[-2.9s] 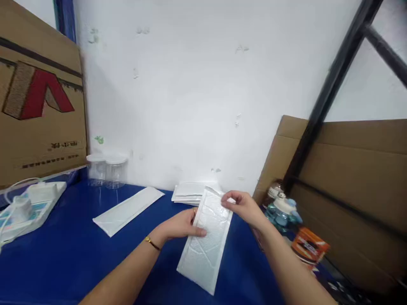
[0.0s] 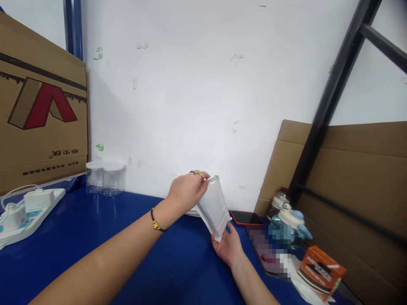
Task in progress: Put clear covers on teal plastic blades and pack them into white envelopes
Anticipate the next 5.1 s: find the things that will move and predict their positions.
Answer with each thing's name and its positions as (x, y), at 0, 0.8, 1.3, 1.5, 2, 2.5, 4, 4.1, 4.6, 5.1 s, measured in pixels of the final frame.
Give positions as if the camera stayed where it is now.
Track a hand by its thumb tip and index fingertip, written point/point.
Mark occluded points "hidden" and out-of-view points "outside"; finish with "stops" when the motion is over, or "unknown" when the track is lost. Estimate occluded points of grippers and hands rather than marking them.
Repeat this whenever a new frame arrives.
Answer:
white padded envelope: (213, 208) (185, 219) (167, 223) (166, 225) (158, 217) (144, 215) (140, 220) (146, 222) (139, 218) (139, 218)
teal plastic blade: hidden hidden hidden hidden hidden hidden (171, 238) (171, 238) (177, 241) (190, 214)
left hand: (206, 181)/(207, 180) (163, 196)/(163, 196) (146, 199)/(146, 200) (146, 201)/(146, 202) (138, 195)/(138, 195) (124, 190)/(123, 190) (126, 228)/(121, 235) (130, 232)/(125, 239) (164, 239)/(170, 234) (177, 218)/(178, 218)
right hand: (225, 219)/(217, 222) (225, 219)/(228, 232) (212, 227)/(215, 234) (195, 255)/(196, 236) (196, 245)/(194, 243) (195, 248)/(192, 241) (213, 226)/(210, 220) (219, 224)/(215, 220) (215, 232)/(210, 223) (193, 257)/(189, 237)

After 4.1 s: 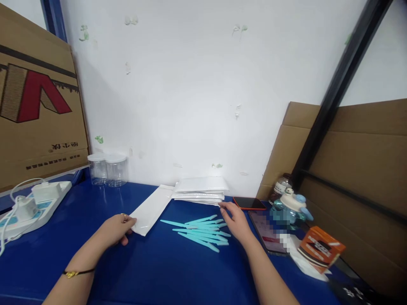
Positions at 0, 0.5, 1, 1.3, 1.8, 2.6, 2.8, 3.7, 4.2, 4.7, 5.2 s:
teal plastic blade: (177, 224) (183, 225) (193, 201) (198, 211) (195, 210) (194, 207) stops
teal plastic blade: hidden hidden hidden (190, 227) (190, 227) (199, 221) (196, 220) (196, 211) stops
teal plastic blade: hidden hidden hidden hidden (193, 230) (193, 230) (193, 230) (199, 229) (200, 222) (197, 214) (197, 214)
teal plastic blade: hidden hidden hidden hidden hidden (196, 233) (196, 233) (196, 233) (196, 233) (196, 232) (200, 223)
left hand: (137, 219)/(133, 226) (170, 225)/(176, 220) (182, 205)/(182, 205) (187, 212)/(188, 213) (187, 210)/(189, 209) (192, 223)/(192, 222) (194, 222)/(193, 221) (195, 226)/(194, 224) (193, 221)/(192, 223) (194, 223)/(193, 223) (190, 221)/(192, 224)
right hand: (222, 209)/(218, 206) (219, 217)/(214, 209) (198, 239)/(194, 222) (210, 213)/(208, 211) (216, 215)/(214, 214) (205, 224)/(205, 220) (205, 223)/(205, 221) (207, 228)/(206, 226) (211, 224)/(211, 224) (211, 235)/(210, 231) (208, 226)/(209, 225)

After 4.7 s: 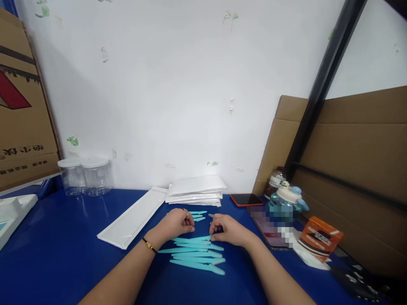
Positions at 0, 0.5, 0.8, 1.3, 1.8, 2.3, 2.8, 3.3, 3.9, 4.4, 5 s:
teal plastic blade: (196, 239) (199, 228) (195, 222) (197, 222) (197, 222) hidden hidden hidden hidden hidden hidden
teal plastic blade: (191, 242) (191, 242) (191, 242) (197, 237) (195, 229) (198, 225) (198, 225) hidden hidden hidden hidden
teal plastic blade: (200, 246) (200, 246) (200, 246) (200, 246) (200, 246) (203, 240) (199, 233) (194, 230) (197, 226) hidden hidden
teal plastic blade: (183, 251) (183, 251) (183, 251) (183, 251) (183, 251) (183, 251) (183, 251) (183, 251) (197, 237) (195, 224) hidden
teal plastic blade: (197, 254) (197, 254) (197, 254) (197, 254) (197, 254) (197, 254) (197, 254) (197, 254) (197, 254) (197, 254) (200, 238)
left hand: (193, 229)/(192, 229) (189, 227)/(191, 230) (184, 222)/(186, 222) (187, 234)/(187, 236) (187, 230)/(187, 231) (194, 241)/(194, 239) (186, 233)/(187, 235) (179, 228)/(182, 231) (191, 240)/(190, 239) (188, 228)/(189, 226) (192, 240)/(193, 240)
right hand: (213, 240)/(211, 236) (209, 230)/(209, 229) (216, 224)/(215, 223) (209, 238)/(209, 237) (214, 230)/(213, 230) (218, 245)/(217, 242) (212, 234)/(210, 232) (219, 228)/(217, 229) (206, 239)/(204, 238) (218, 231)/(217, 232) (211, 240)/(209, 240)

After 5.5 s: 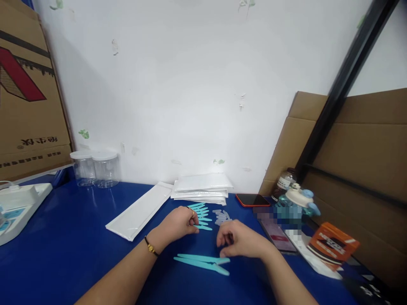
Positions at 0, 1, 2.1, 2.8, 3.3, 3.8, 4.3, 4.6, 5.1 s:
teal plastic blade: (202, 264) (198, 264) hidden (190, 235) (200, 234) (201, 233) (201, 240) stops
clear plastic blade cover: hidden (218, 269) (226, 235) (225, 235) (225, 236) (223, 237) (219, 235) (217, 239) (220, 232)
left hand: (197, 233)/(196, 228) (203, 258)/(200, 248) (213, 246)/(216, 249) unknown
right hand: (222, 255)/(220, 246) (222, 279)/(221, 266) (232, 217)/(229, 220) (228, 238)/(225, 233) (229, 240)/(225, 237) (229, 242)/(224, 238) (224, 238)/(220, 235) (226, 240)/(223, 241) (227, 234)/(225, 235)

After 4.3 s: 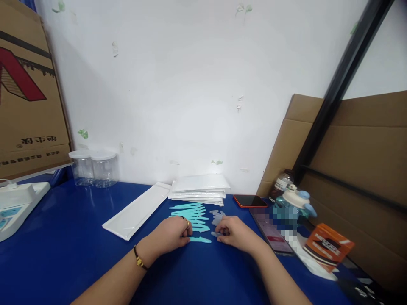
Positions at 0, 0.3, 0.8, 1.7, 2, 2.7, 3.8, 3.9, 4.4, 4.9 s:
teal plastic blade: hidden hidden hidden hidden hidden hidden (198, 228) (198, 229) (198, 231) (198, 239)
teal plastic blade: (198, 240) (198, 240) (199, 238) (197, 239) (198, 239) (199, 244) (192, 251) stops
clear plastic blade cover: (216, 235) (213, 239) (216, 232) (215, 243) (210, 239) (208, 245) (213, 255) stops
clear plastic blade cover: hidden hidden hidden hidden hidden hidden (216, 230) (214, 230) (210, 231) (209, 239)
left hand: (186, 241)/(189, 239) (186, 239)/(187, 240) (186, 238)/(188, 240) (186, 239)/(186, 241) (185, 238)/(186, 241) (190, 246)/(191, 247) (186, 227)/(185, 231) (185, 226)/(185, 231) (187, 228)/(186, 233) (188, 235)/(189, 240)
right hand: (220, 238)/(217, 236) (223, 240)/(219, 242) (224, 234)/(222, 235) (220, 247)/(220, 244) (214, 243)/(215, 241) (210, 247)/(210, 246) (224, 233)/(219, 234) (222, 232)/(217, 234) (218, 232)/(213, 235) (212, 240)/(207, 242)

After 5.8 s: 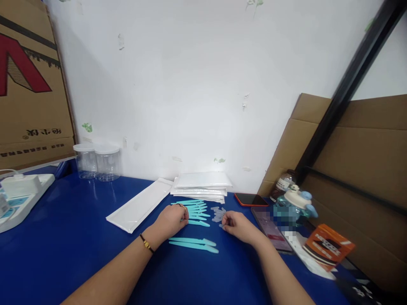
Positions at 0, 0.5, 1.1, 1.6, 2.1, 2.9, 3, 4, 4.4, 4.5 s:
teal plastic blade: hidden hidden hidden (196, 218) (196, 220) (197, 220) (198, 220) (195, 228) stops
teal plastic blade: (198, 223) (200, 225) (193, 234) stops
clear plastic blade cover: (222, 225) (211, 226) (209, 236) stops
clear plastic blade cover: hidden hidden hidden (214, 224) (218, 221) (217, 212) (216, 212) (211, 231) stops
clear plastic blade cover: hidden hidden hidden hidden hidden hidden hidden (225, 217) (219, 221) (216, 220)
left hand: (186, 221)/(186, 223) (189, 224)/(188, 226) (187, 231)/(190, 233) (186, 217)/(186, 218) (188, 213)/(187, 219) (191, 213)/(190, 224) (191, 213)/(190, 224) (187, 218)/(186, 220) (187, 215)/(185, 221) (188, 214)/(186, 220)
right hand: (226, 228)/(224, 226) (214, 229)/(213, 229) (227, 214)/(224, 215) (221, 225)/(219, 224) (223, 224)/(221, 224) (222, 213)/(219, 214) (221, 213)/(219, 214) (231, 216)/(227, 217) (224, 223)/(224, 222) (221, 222)/(221, 222)

